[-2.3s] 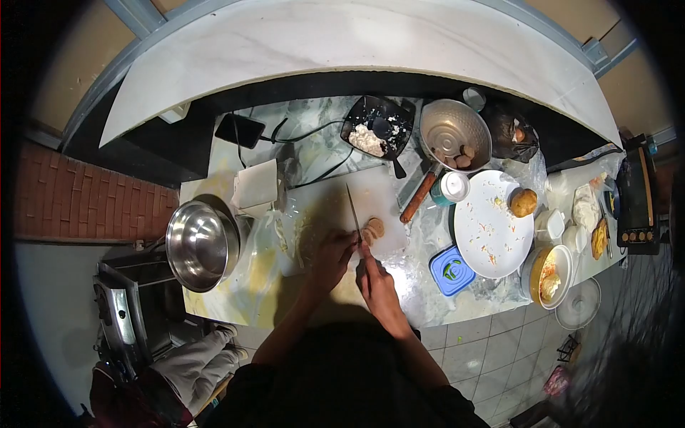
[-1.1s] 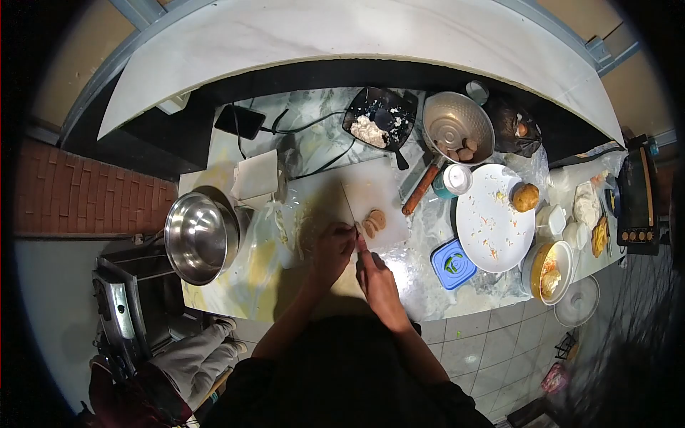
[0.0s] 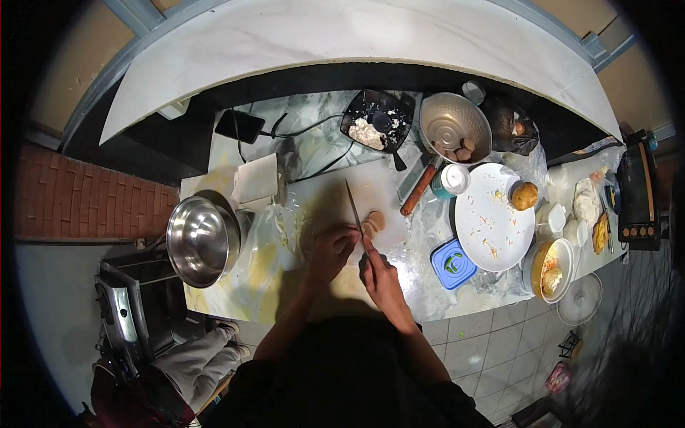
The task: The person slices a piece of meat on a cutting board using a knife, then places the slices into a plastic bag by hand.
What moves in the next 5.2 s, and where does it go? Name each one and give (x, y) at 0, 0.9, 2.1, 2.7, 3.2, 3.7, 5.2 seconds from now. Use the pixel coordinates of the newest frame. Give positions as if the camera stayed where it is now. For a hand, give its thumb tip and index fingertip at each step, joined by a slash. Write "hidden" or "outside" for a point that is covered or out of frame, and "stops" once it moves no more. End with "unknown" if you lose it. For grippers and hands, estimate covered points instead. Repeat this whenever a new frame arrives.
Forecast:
kitchen knife with black handle: (360, 227) (371, 227) (379, 227) (354, 233) (362, 229) stops
piece of sausage meat: (355, 233) (356, 230) (360, 228) (341, 225) (350, 228) (352, 229) (355, 232)
left hand: (354, 240)/(355, 233) (356, 241)/(352, 226) (370, 240)/(360, 231) (342, 230)/(339, 219) (354, 236)/(350, 222) (352, 241)/(351, 221) (353, 243)/(355, 225)
right hand: (370, 265)/(368, 237) (378, 269)/(379, 236) (385, 261)/(388, 233) (365, 270)/(364, 242) (367, 270)/(372, 238) stops

